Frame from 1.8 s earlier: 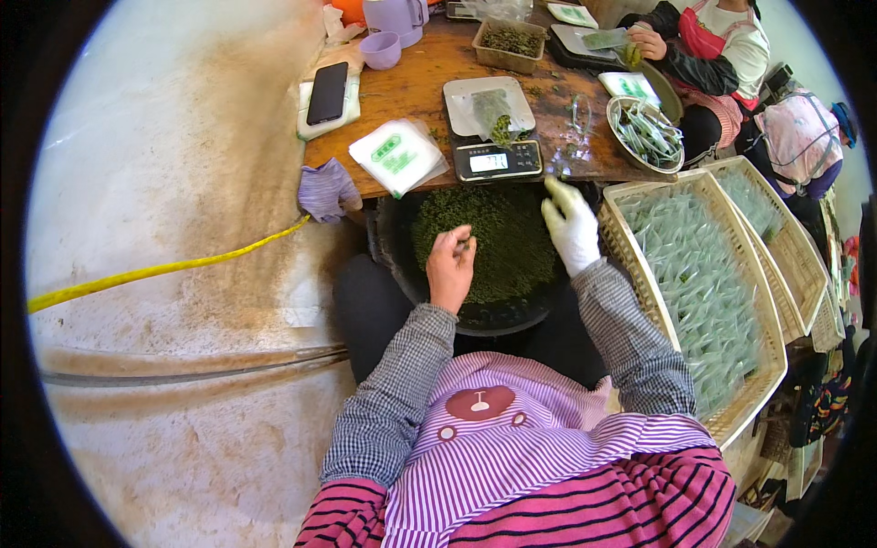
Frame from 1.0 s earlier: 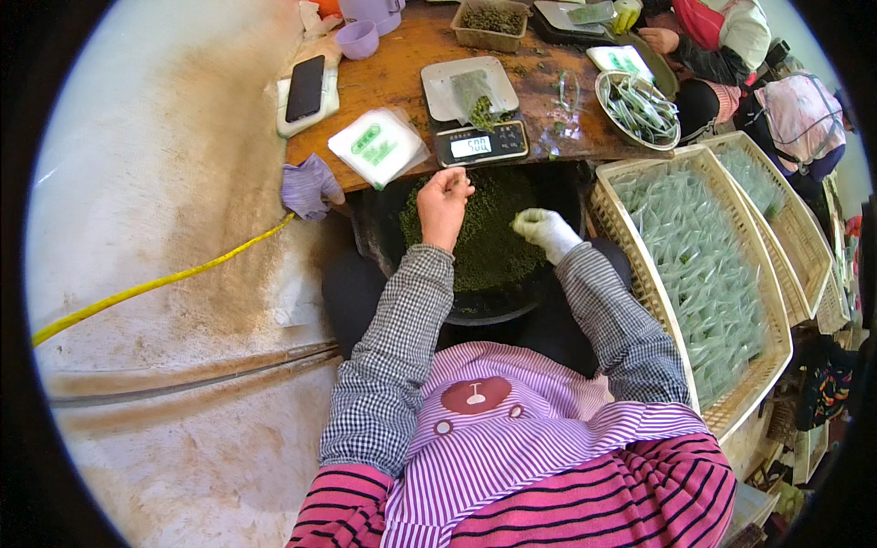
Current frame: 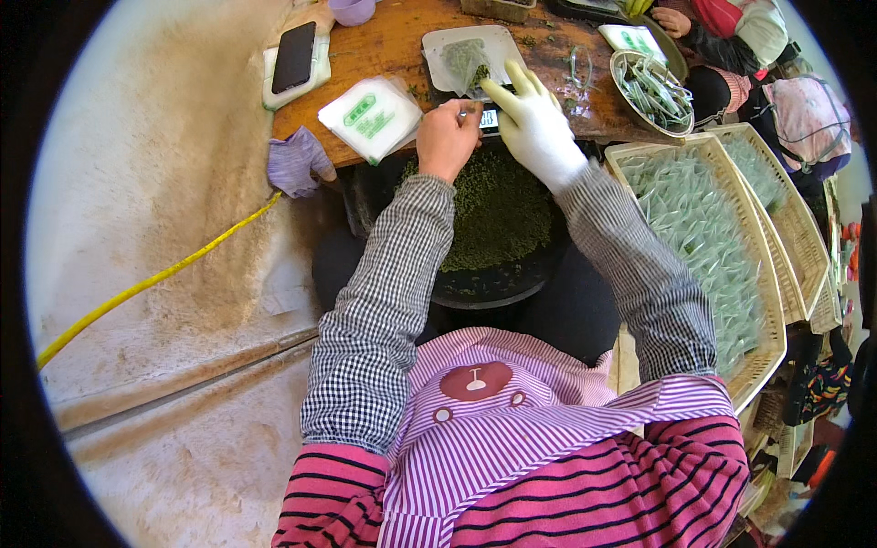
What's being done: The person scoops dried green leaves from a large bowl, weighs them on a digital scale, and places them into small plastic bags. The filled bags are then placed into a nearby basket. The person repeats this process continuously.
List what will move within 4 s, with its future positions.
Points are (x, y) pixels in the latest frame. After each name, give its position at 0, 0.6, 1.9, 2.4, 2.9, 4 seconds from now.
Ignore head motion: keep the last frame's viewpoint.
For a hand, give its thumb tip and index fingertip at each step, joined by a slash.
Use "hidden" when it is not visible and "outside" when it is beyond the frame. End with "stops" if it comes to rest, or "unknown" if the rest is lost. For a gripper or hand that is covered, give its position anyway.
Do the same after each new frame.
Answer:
left hand: (477, 110)/(475, 114) (473, 242)/(474, 238) (478, 260)/(478, 252) stops
right hand: (505, 108)/(492, 88) (529, 226)/(531, 219) (528, 142)/(523, 123) (510, 258)/(512, 245) (514, 208)/(511, 207) (509, 101)/(514, 98)

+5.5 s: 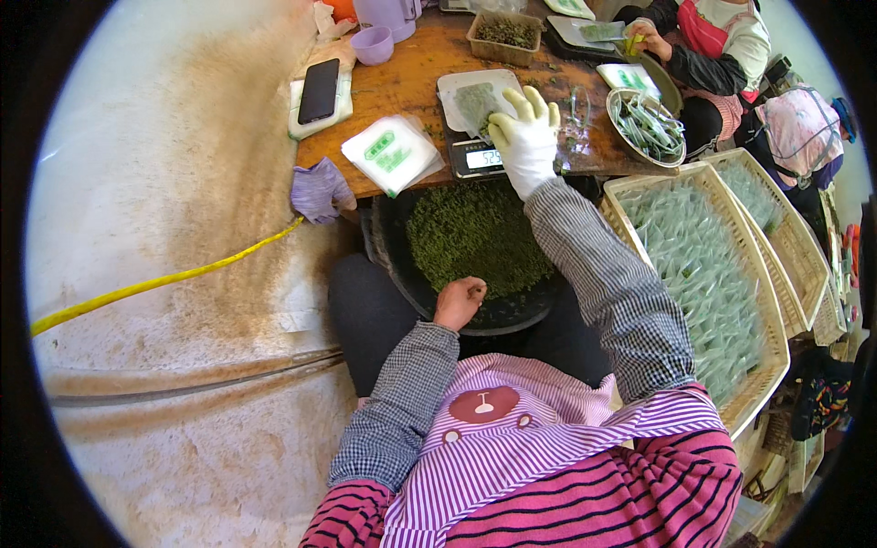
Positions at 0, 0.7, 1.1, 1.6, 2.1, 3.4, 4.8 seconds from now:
small clear plastic bag of green leaves: (478, 105) (530, 241) (542, 261) (649, 298) (722, 375) hidden hidden
left hand: (479, 291)/(480, 283) (519, 233)/(522, 228) (550, 251)/(556, 257) (661, 264)/(663, 268) (720, 346)/(726, 334) (674, 369)/(681, 371) (667, 370)/(678, 370)
right hand: (499, 128)/(500, 119) (560, 250)/(541, 233) (537, 291)/(538, 273) (651, 321)/(668, 295) (732, 379)/(753, 354) (678, 429)/(676, 425) (762, 352)/(743, 348)

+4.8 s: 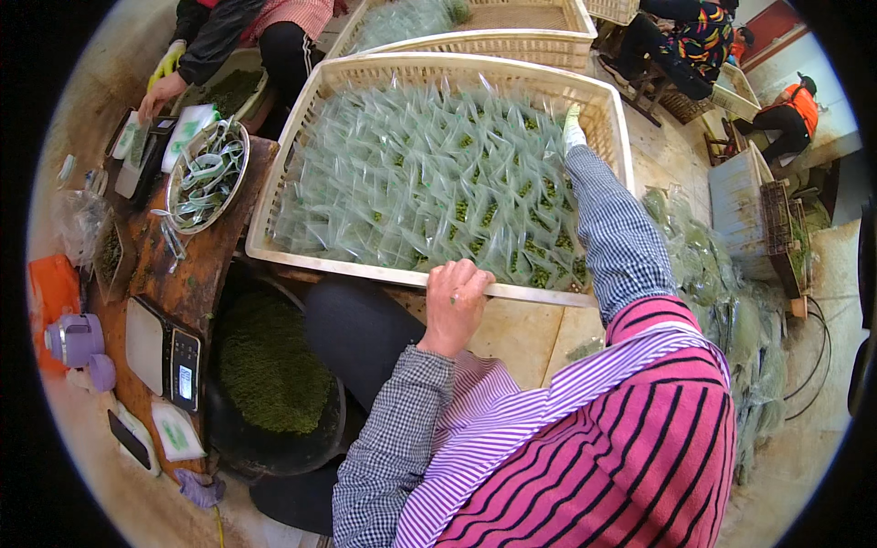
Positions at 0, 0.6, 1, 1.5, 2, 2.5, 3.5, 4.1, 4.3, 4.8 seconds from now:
small clear plastic bag of green leaves: hidden hidden hidden (170, 421) (246, 445) (311, 429) (296, 405) (302, 404) (307, 401) (299, 406)
left hand: (477, 291)/(485, 280) (475, 290)/(482, 266) (383, 339)/(364, 324) (191, 412)/(188, 416) (255, 441)/(252, 439) (294, 436)/(288, 439) (296, 419)/(299, 419) (308, 418)/(307, 417) stops
right hand: (576, 102)/(559, 117) (593, 145)/(590, 158) (561, 214)/(541, 245) (450, 200)/(443, 167) (254, 433)/(255, 424) (276, 420)/(290, 407) (240, 397)/(240, 392) (300, 402)/(274, 395) (304, 396)/(294, 382) (305, 394)/(304, 378)

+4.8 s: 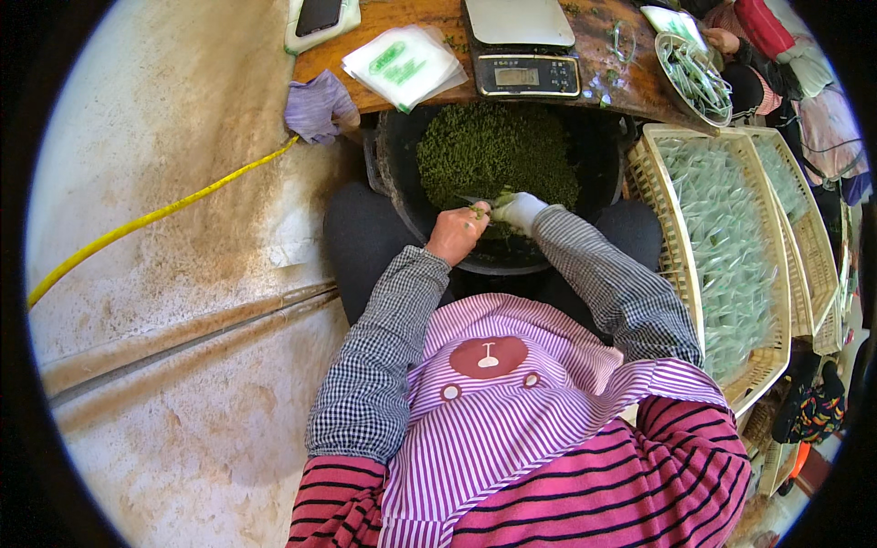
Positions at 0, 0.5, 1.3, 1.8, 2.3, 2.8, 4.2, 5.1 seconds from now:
small clear plastic bag of green leaves: (482, 210) (471, 186) (477, 200) (481, 193) (481, 206) (494, 182) (519, 21) (520, 27)
left hand: (475, 227)/(481, 221) (462, 201)/(464, 203) (460, 214)/(463, 212) (463, 211)/(467, 213) (462, 210)/(466, 207) (492, 206)/(499, 195) (518, 52)/(525, 61) (517, 60)/(526, 68)
right hand: (491, 211)/(495, 202) (479, 213)/(499, 191) (503, 190)/(491, 161) (493, 217)/(496, 208) (487, 201)/(477, 186) (517, 159)/(512, 146) (540, 59)/(531, 32) (555, 158)/(553, 158)

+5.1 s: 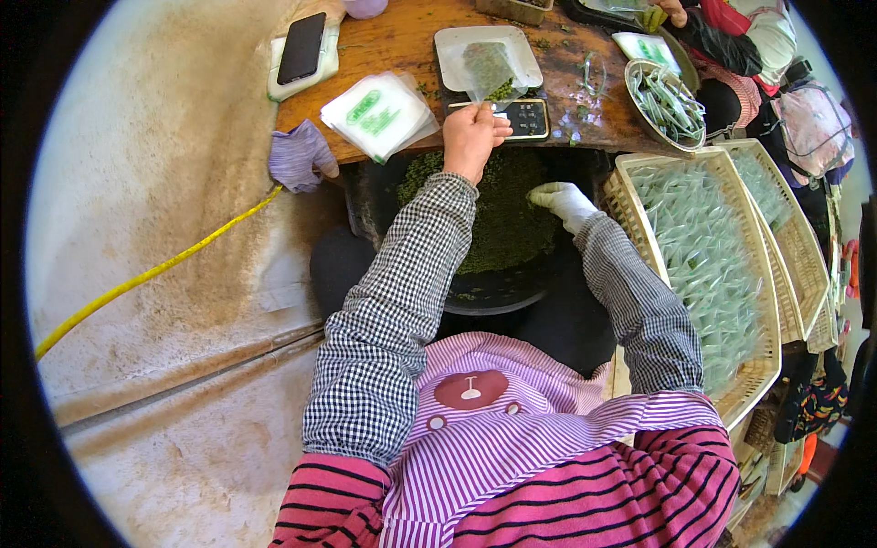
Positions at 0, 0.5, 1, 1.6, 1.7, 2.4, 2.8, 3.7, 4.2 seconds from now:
small clear plastic bag of green leaves: (489, 70) (485, 71) (487, 71) (487, 71) (487, 71) (487, 71) (487, 71) (517, 169) (537, 228)
left hand: (487, 104)/(497, 110) (485, 102)/(496, 108) (488, 150)/(497, 150) (479, 149)/(488, 151) (477, 140)/(486, 142) (485, 125)/(504, 129) (489, 193)/(502, 189) (513, 176)/(511, 152) (534, 218)/(543, 215)
right hand: (531, 196)/(529, 195) (526, 119)/(528, 107) (538, 157)/(543, 132) (541, 180)/(540, 148) (540, 169)/(536, 136) (516, 151)/(504, 131) (524, 211)/(518, 184) (528, 153)/(527, 150) (547, 259)/(542, 236)

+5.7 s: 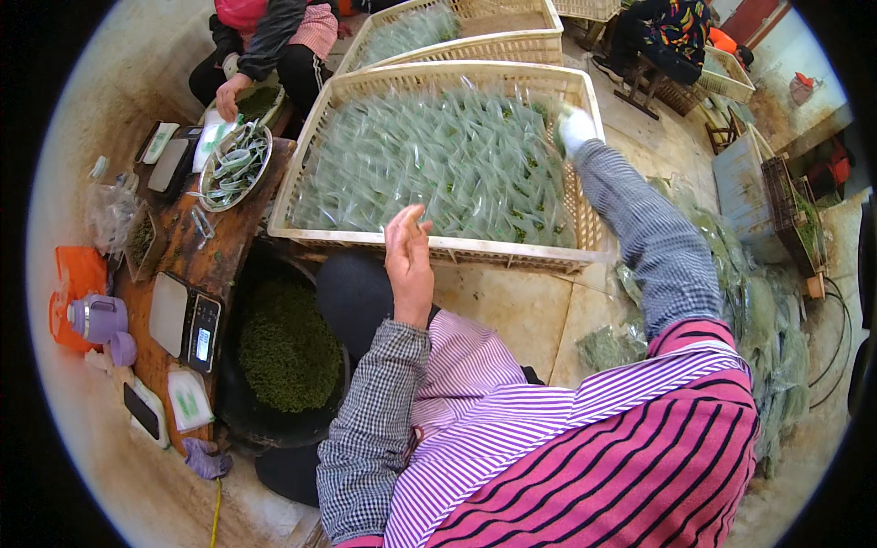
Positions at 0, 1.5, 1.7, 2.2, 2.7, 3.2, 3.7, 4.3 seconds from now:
small clear plastic bag: hidden (285, 413) (319, 416) (259, 424) (314, 392) (314, 389) (317, 393) (287, 387)
left hand: (417, 226)/(419, 205) (301, 403)/(279, 403) (301, 420)/(297, 426) (256, 438)/(258, 438) (313, 405)/(314, 406) (322, 399)/(325, 401) (332, 402)/(329, 399) (299, 397)/(301, 399)
right hand: (557, 115)/(555, 108) (301, 391)/(301, 389) (291, 408)/(307, 404) (335, 408)/(329, 395) (257, 387)/(255, 386) (319, 377)/(304, 371) (317, 373)/(312, 365) (315, 368)/(312, 344)

